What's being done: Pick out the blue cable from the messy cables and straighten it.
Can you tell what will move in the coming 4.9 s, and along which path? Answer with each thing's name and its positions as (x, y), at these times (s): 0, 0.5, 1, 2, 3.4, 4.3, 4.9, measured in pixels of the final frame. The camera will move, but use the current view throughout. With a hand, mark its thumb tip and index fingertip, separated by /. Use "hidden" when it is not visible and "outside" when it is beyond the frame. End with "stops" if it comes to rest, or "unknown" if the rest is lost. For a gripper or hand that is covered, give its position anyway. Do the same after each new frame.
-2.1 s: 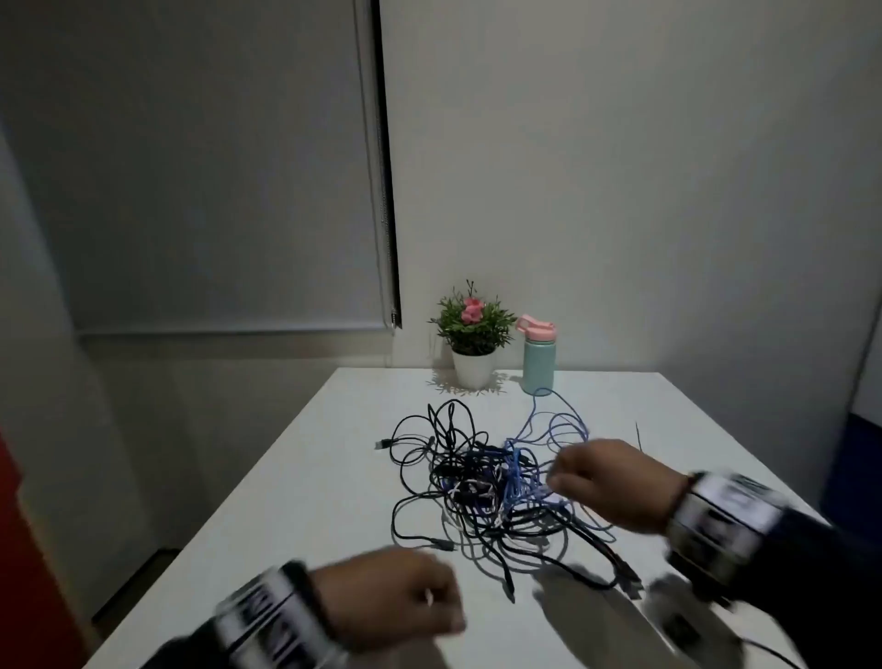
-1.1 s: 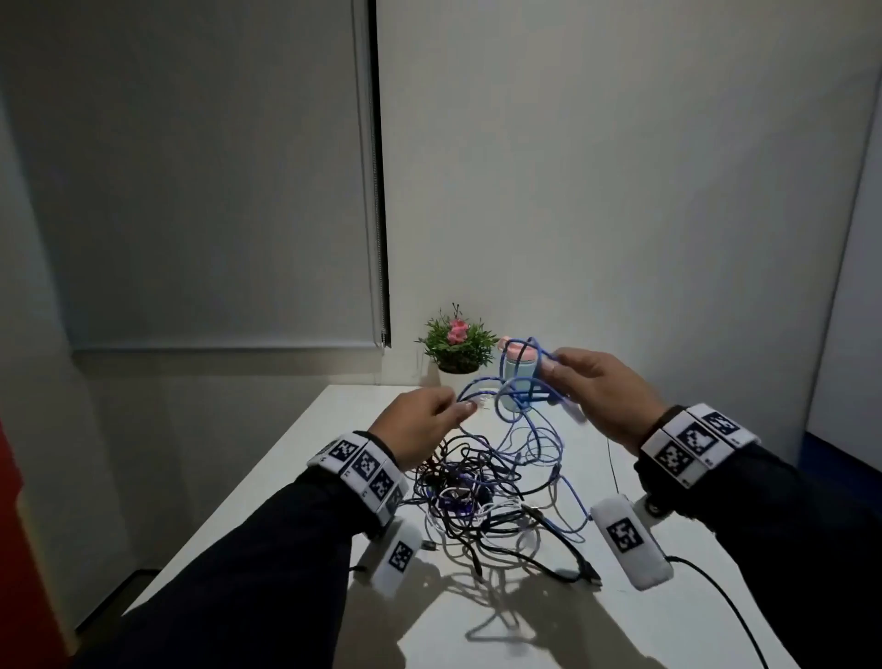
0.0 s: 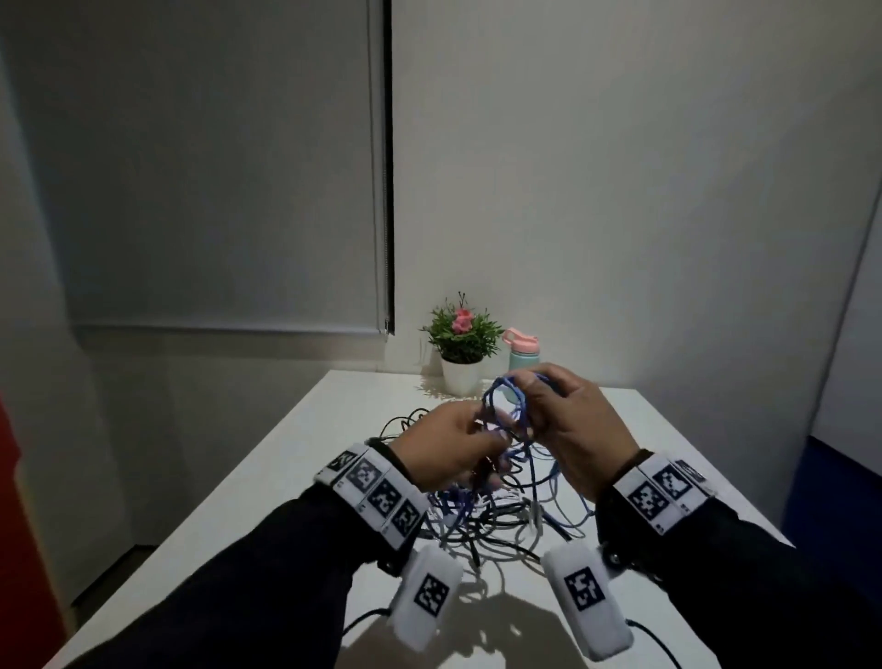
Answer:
blue ethernet cable: (504, 411) (516, 438) (509, 432) (464, 434) (423, 409) (489, 395) (471, 408)
left hand: (506, 437)/(511, 431) (381, 456)/(389, 450) (497, 424)/(504, 378) (412, 435)/(399, 448) (456, 453)/(453, 472) (352, 419)/(338, 455) (450, 411)/(445, 440)
right hand: (515, 375)/(502, 383) (608, 362)/(598, 378) (526, 378)/(517, 393) (603, 385)/(582, 372) (502, 486)/(488, 421) (671, 365)/(674, 373) (538, 429)/(536, 381)

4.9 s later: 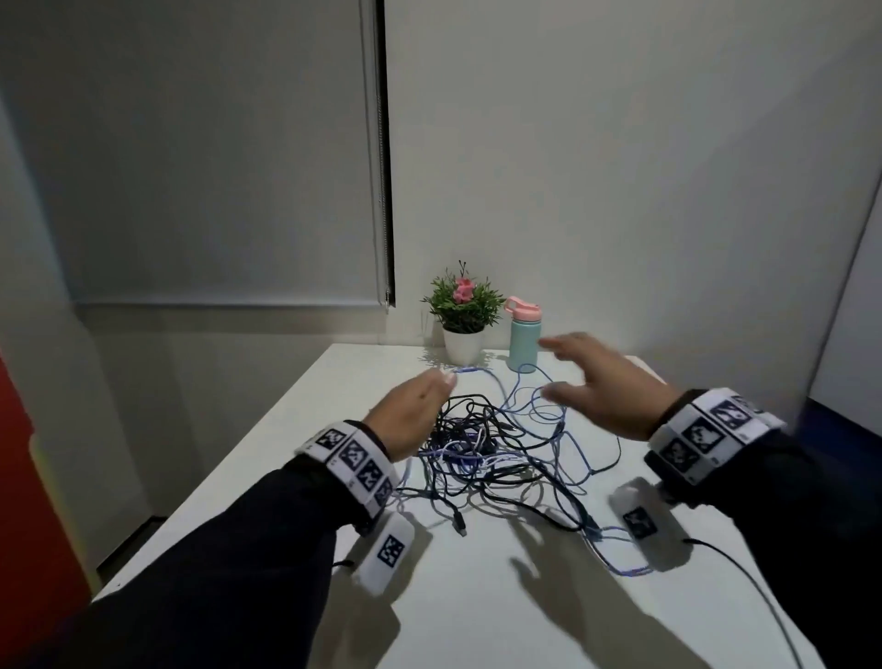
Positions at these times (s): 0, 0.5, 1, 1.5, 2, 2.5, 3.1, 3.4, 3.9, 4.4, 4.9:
blue ethernet cable: (475, 370) (511, 365) (532, 352) (528, 483) (499, 432) (462, 358) (497, 390) (479, 348) (468, 394) (479, 337) (440, 345)
left hand: (454, 373)/(450, 401) (457, 428)/(446, 446) (423, 392)/(407, 422) (500, 408)/(484, 441) (445, 355)/(466, 358) (459, 296)/(513, 302) (497, 400)/(514, 438) (443, 294)/(491, 286) (456, 375)/(444, 407) (435, 271)/(482, 273) (380, 346)/(394, 366)
right hand: (542, 389)/(539, 342) (583, 313)/(568, 333) (658, 333)/(646, 348) (500, 407)/(499, 396) (484, 465)/(501, 474) (499, 425)/(507, 425) (530, 356)/(530, 354) (496, 416)/(496, 402) (520, 388)/(518, 391) (472, 416)/(474, 422) (525, 377)/(507, 381)

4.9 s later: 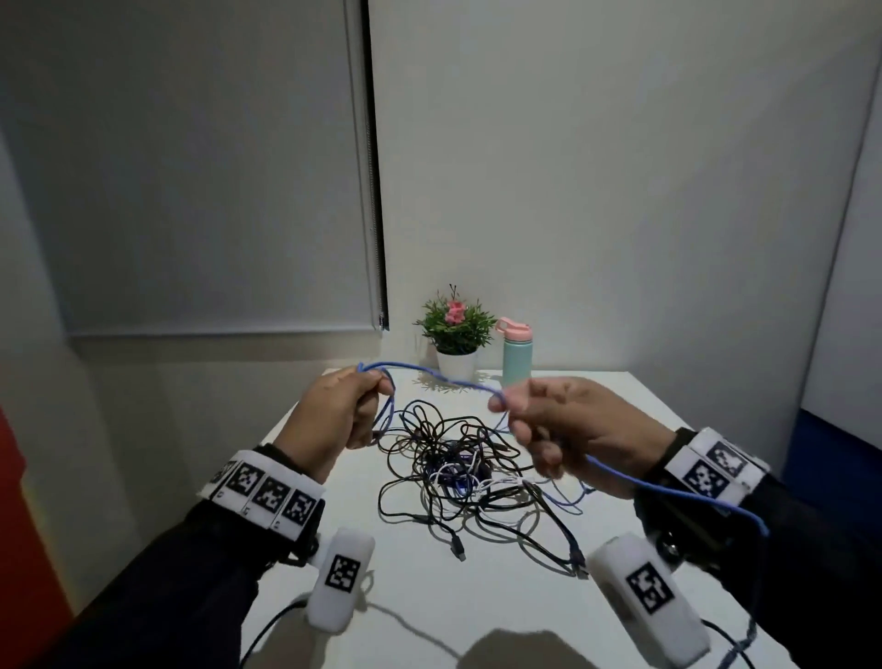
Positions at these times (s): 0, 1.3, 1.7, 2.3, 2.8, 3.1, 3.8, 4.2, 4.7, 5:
blue ethernet cable: (427, 371) (414, 382) (388, 327) (429, 336) (447, 407) (478, 431) (485, 439) (473, 476) (480, 444) (474, 435)
left hand: (370, 373)/(384, 392) (394, 364)/(391, 373) (393, 288)/(402, 279) (393, 286)/(424, 280) (453, 376)/(466, 429) (469, 391)/(451, 426) (475, 420)/(482, 450) (461, 437)/(450, 473) (477, 420)/(472, 417) (462, 403)/(453, 423)
right hand: (508, 400)/(492, 404) (538, 327)/(534, 364) (457, 513)/(494, 539) (465, 471)/(473, 461) (530, 326)/(528, 339) (517, 402)/(501, 352) (488, 418)/(484, 426) (513, 394)/(507, 402) (499, 444)/(503, 460) (514, 401)/(504, 386)

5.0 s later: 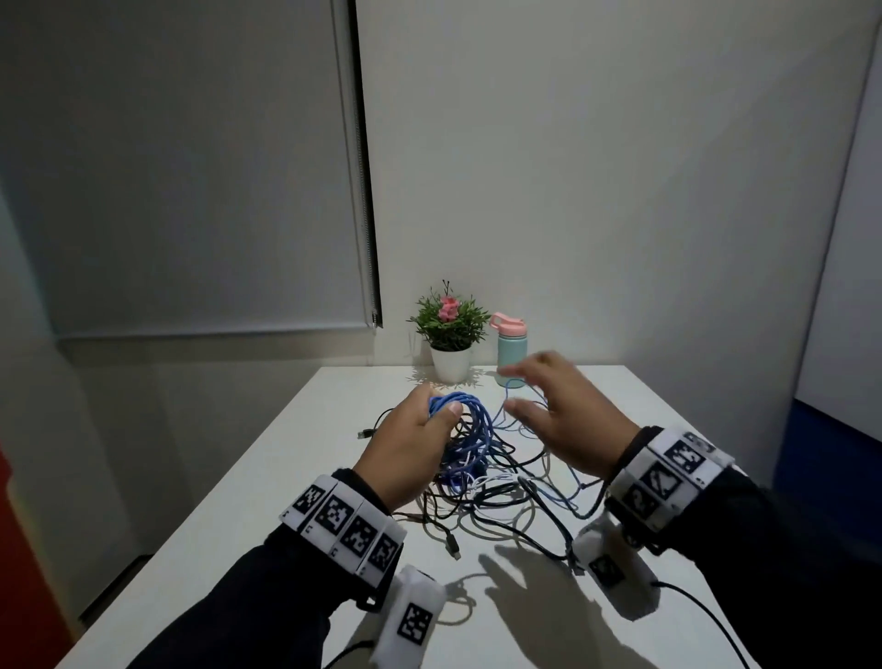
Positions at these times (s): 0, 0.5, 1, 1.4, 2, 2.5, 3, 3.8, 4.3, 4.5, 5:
blue ethernet cable: (466, 433) (471, 437) (466, 447) (462, 468) (450, 461) (463, 439) (450, 431) (462, 455) (466, 483) (459, 471) (459, 456)
left hand: (454, 400)/(445, 421) (452, 396)/(458, 424) (448, 405)/(445, 426) (467, 449)/(450, 463) (458, 442)/(444, 453) (461, 403)/(472, 408) (449, 404)/(460, 404) (445, 417)/(463, 434) (460, 427)/(466, 457) (446, 427)/(454, 445) (443, 427)/(444, 445)
right hand: (506, 398)/(496, 382) (473, 437)/(477, 436) (483, 413)/(496, 439) (502, 412)/(533, 419) (518, 372)/(515, 380) (471, 484)/(461, 490) (465, 435)/(467, 438) (471, 410)/(466, 431) (459, 437)/(466, 455) (461, 439)/(485, 454) (479, 421)/(502, 454)

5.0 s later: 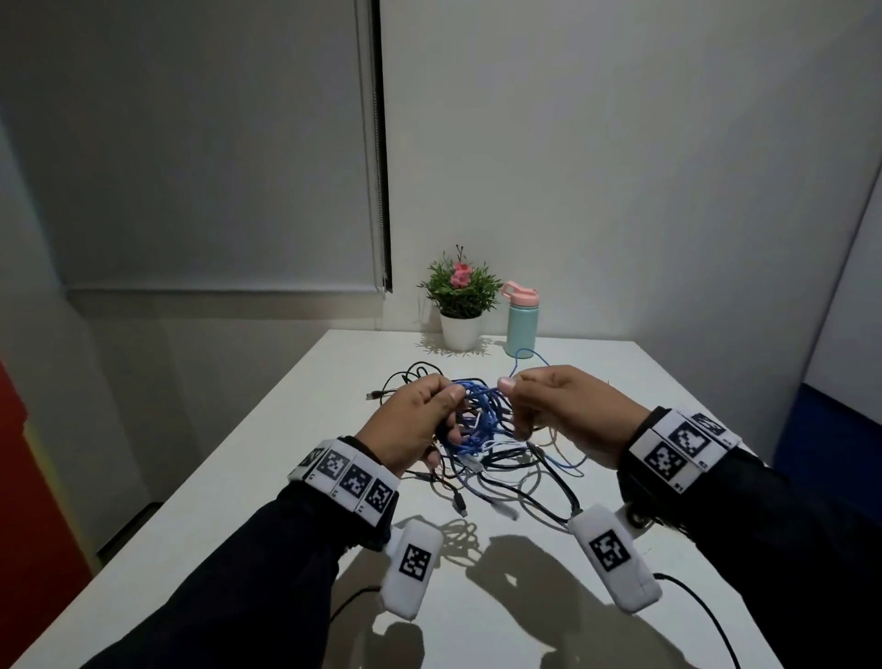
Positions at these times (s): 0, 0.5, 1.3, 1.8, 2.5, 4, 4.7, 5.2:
blue ethernet cable: (474, 415) (466, 426) (476, 412) (472, 423) (478, 433) (492, 427) (466, 404) (476, 416)
left hand: (458, 388)/(459, 405) (460, 417)/(456, 422) (460, 391)/(471, 395) (471, 413)/(487, 402) (468, 382)/(473, 425) (490, 412)/(496, 398) (470, 396)/(477, 404) (466, 388)/(479, 405)
right hand: (498, 382)/(519, 415) (508, 388)/(539, 400) (563, 350)/(558, 345) (490, 424)/(479, 429) (493, 402)/(495, 423) (496, 409)/(500, 436) (483, 417)/(469, 411) (499, 399)/(508, 416)

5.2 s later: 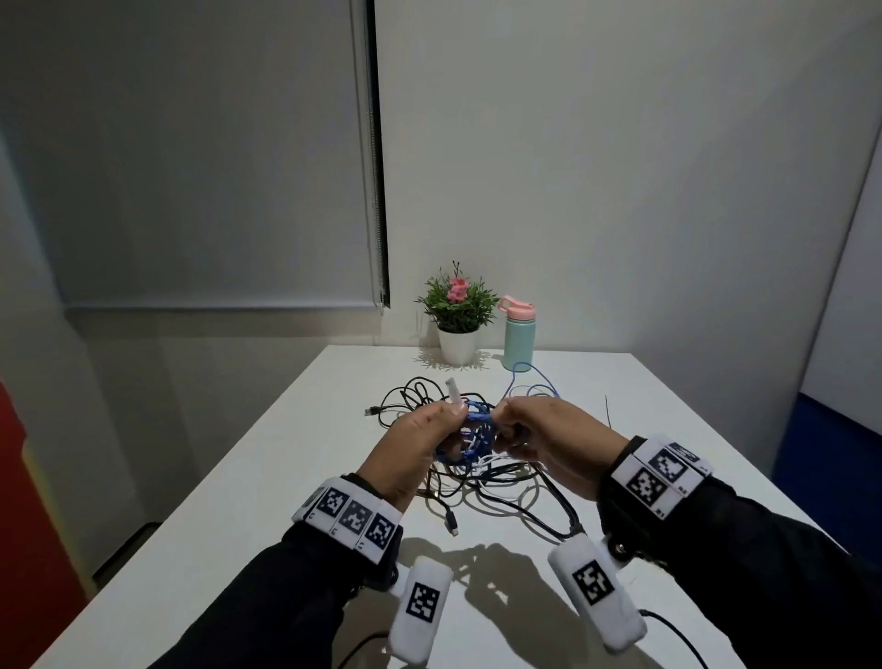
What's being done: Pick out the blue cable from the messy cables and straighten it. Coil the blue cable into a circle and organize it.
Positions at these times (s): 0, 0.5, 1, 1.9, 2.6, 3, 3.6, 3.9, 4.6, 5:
blue ethernet cable: (471, 432) (482, 450) (465, 425) (464, 441) (480, 430) (482, 448) (481, 444) (492, 485) (589, 395) (580, 447)
left hand: (462, 404)/(475, 421) (473, 446)/(469, 442) (462, 414)/(467, 415) (456, 409)/(460, 432) (448, 389)/(472, 399) (465, 402)/(484, 426) (458, 402)/(483, 408) (467, 454)/(477, 469) (400, 482)/(412, 493) (402, 483)/(414, 494)
right hand: (494, 415)/(503, 432) (494, 395)/(491, 397) (513, 387)/(507, 386) (483, 415)/(491, 439) (496, 401)/(484, 425) (487, 449)/(492, 451) (494, 445)/(490, 434) (512, 478)/(506, 460) (611, 404)/(609, 408) (557, 410)/(562, 397)

